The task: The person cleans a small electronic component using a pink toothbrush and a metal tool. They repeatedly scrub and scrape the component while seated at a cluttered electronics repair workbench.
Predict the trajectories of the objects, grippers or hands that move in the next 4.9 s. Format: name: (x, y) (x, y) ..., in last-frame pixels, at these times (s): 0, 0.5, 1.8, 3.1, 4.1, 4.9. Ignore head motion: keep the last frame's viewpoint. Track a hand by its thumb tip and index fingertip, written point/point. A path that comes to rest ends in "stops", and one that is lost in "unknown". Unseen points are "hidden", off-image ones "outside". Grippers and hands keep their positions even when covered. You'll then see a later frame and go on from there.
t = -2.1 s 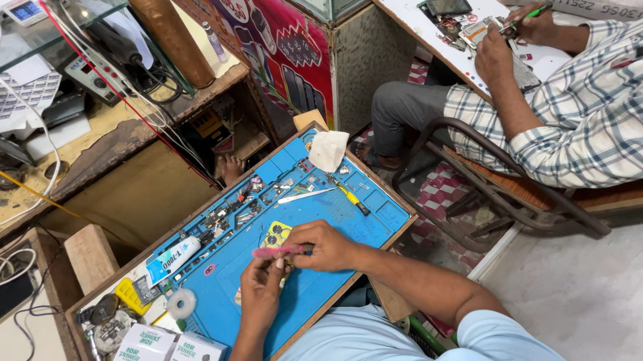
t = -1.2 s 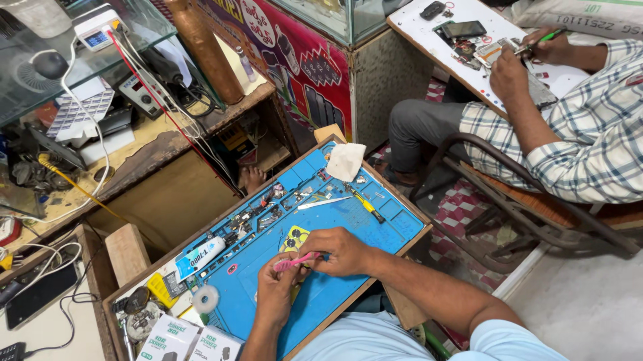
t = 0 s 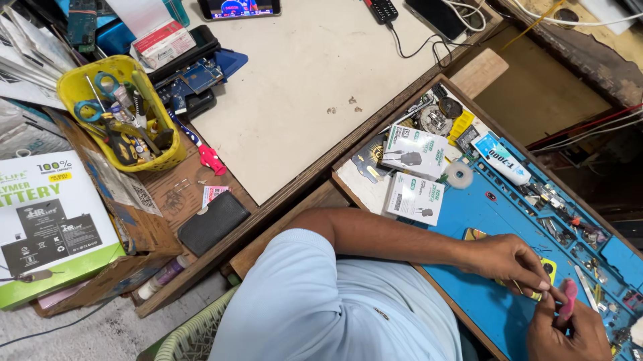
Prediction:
pink toothbrush: (567, 303) (569, 295) (577, 295) (581, 301) (573, 294) (590, 316)
tiny electronic component: (547, 290) (552, 285) (557, 287) (559, 289) (556, 286) (566, 289)
left hand: (543, 285)/(543, 287) (548, 285)/(548, 286) (554, 286)/(553, 287) (554, 289)/(554, 289) (551, 294)/(555, 285) (557, 287)/(560, 284)
right hand: (549, 288)/(551, 290) (555, 290)/(554, 286) (563, 291)/(561, 287) (561, 295)/(562, 294) (563, 304)/(562, 299) (564, 290)/(569, 291)

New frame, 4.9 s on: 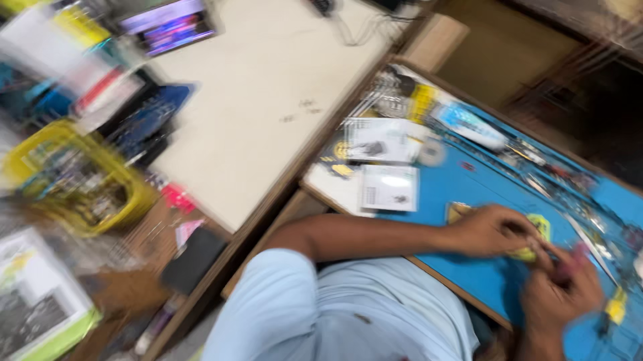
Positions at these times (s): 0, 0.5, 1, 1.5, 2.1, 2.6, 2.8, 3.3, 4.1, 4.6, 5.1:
pink toothbrush: (569, 267) (581, 266) (591, 265) (606, 267) (583, 261) (587, 271) (588, 272) (591, 273) (591, 273) (587, 277) (555, 272)
tiny electronic component: (542, 245) (548, 247) (547, 248) (556, 247) (550, 254) (547, 257) (546, 258) (549, 258) (549, 259) (550, 257) (538, 252)
left hand: (534, 244)/(538, 239) (541, 243)/(545, 246) (537, 244)/(544, 245) (540, 236)/(543, 237) (545, 253)/(564, 247) (541, 250)/(552, 248) (540, 252)/(550, 250) (543, 257)/(555, 253) (543, 257)/(558, 253) (538, 257)/(548, 252) (533, 249)/(542, 247)
right hand: (540, 246)/(545, 246) (552, 247)/(559, 245) (554, 249)/(558, 246) (560, 252)/(564, 249) (559, 261)/(548, 254) (556, 266)/(549, 257) (555, 266)/(548, 259) (553, 264)/(549, 258) (552, 264)/(550, 259) (554, 260)/(564, 258) (547, 260)/(565, 258)

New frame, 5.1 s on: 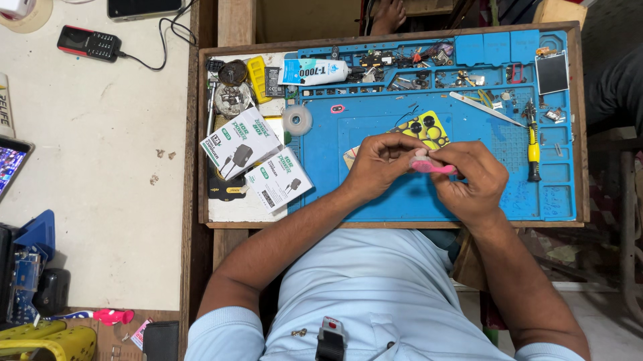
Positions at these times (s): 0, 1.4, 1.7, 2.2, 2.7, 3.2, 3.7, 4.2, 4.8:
pink toothbrush: (438, 168) (445, 168) (441, 171) (448, 168) (441, 166) (438, 165) (442, 167) (432, 173) (457, 157)

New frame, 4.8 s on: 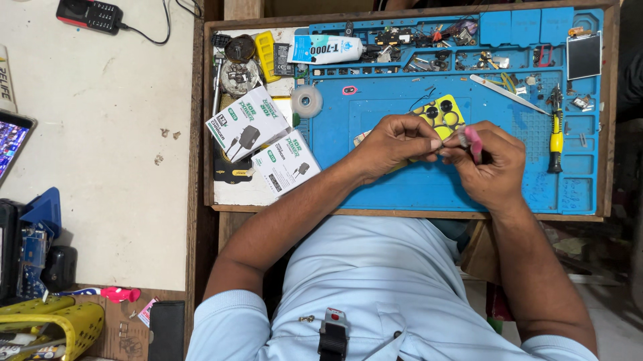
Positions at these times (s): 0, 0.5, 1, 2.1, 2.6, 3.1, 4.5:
pink toothbrush: (474, 144) (440, 155) (427, 169) (474, 143) (487, 131) (507, 117) (494, 128)
left hand: (436, 143)/(438, 143) (437, 151)/(436, 147) (434, 151)/(434, 151) (436, 141)/(441, 140) (438, 142)/(443, 140) (437, 142)/(442, 140) (441, 140)/(448, 132)
right hand: (443, 145)/(450, 138) (453, 149)/(447, 144) (454, 157)/(445, 151) (448, 139)/(451, 133) (454, 141)/(454, 133) (483, 133)/(474, 130) (451, 140)/(457, 132)

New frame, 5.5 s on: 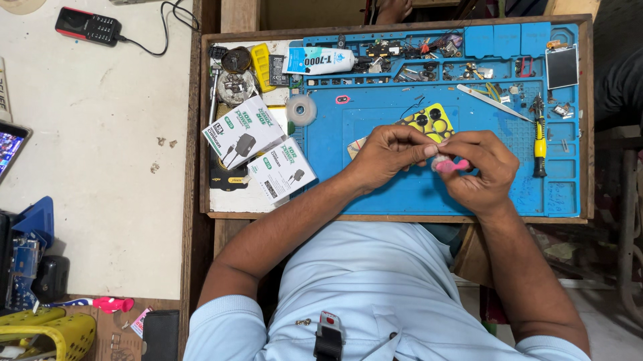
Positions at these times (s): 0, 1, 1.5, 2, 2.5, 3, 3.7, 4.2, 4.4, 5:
pink toothbrush: (453, 165) (471, 148) (464, 147) (439, 161) (424, 162) (423, 164) (462, 146) (470, 138) (475, 129) (471, 130)
left hand: (430, 150)/(434, 149) (430, 150)/(434, 149) (428, 149)/(430, 149) (426, 152)/(424, 149) (424, 156)/(420, 150) (425, 155)/(420, 150) (426, 148)/(429, 146) (428, 150)/(431, 149) (430, 155)/(434, 140) (435, 163)/(439, 149)
right hand: (434, 154)/(444, 145) (440, 149)/(441, 143) (435, 152)/(440, 141) (429, 153)/(434, 146) (430, 162)/(431, 151) (430, 164)/(430, 153) (440, 147)/(443, 135) (440, 149)/(441, 143) (444, 149)/(442, 142) (447, 151)/(442, 145)

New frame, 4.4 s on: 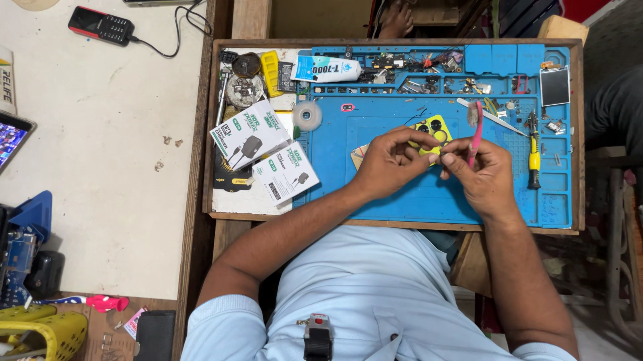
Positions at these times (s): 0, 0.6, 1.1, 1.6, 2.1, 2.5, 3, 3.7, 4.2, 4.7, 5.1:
pink toothbrush: (476, 138) (472, 139) (470, 139) (471, 140) (479, 146) (476, 152) (470, 152) (465, 158) (468, 156) (466, 157) (458, 162)
tiny electronic component: (441, 153) (444, 160) (444, 165) (445, 166) (443, 157) (442, 156) (439, 156) stops
left hand: (432, 161)/(437, 147) (437, 168)/(442, 155) (439, 170)/(442, 160) (439, 169)/(440, 160) (438, 165)/(437, 152) stops

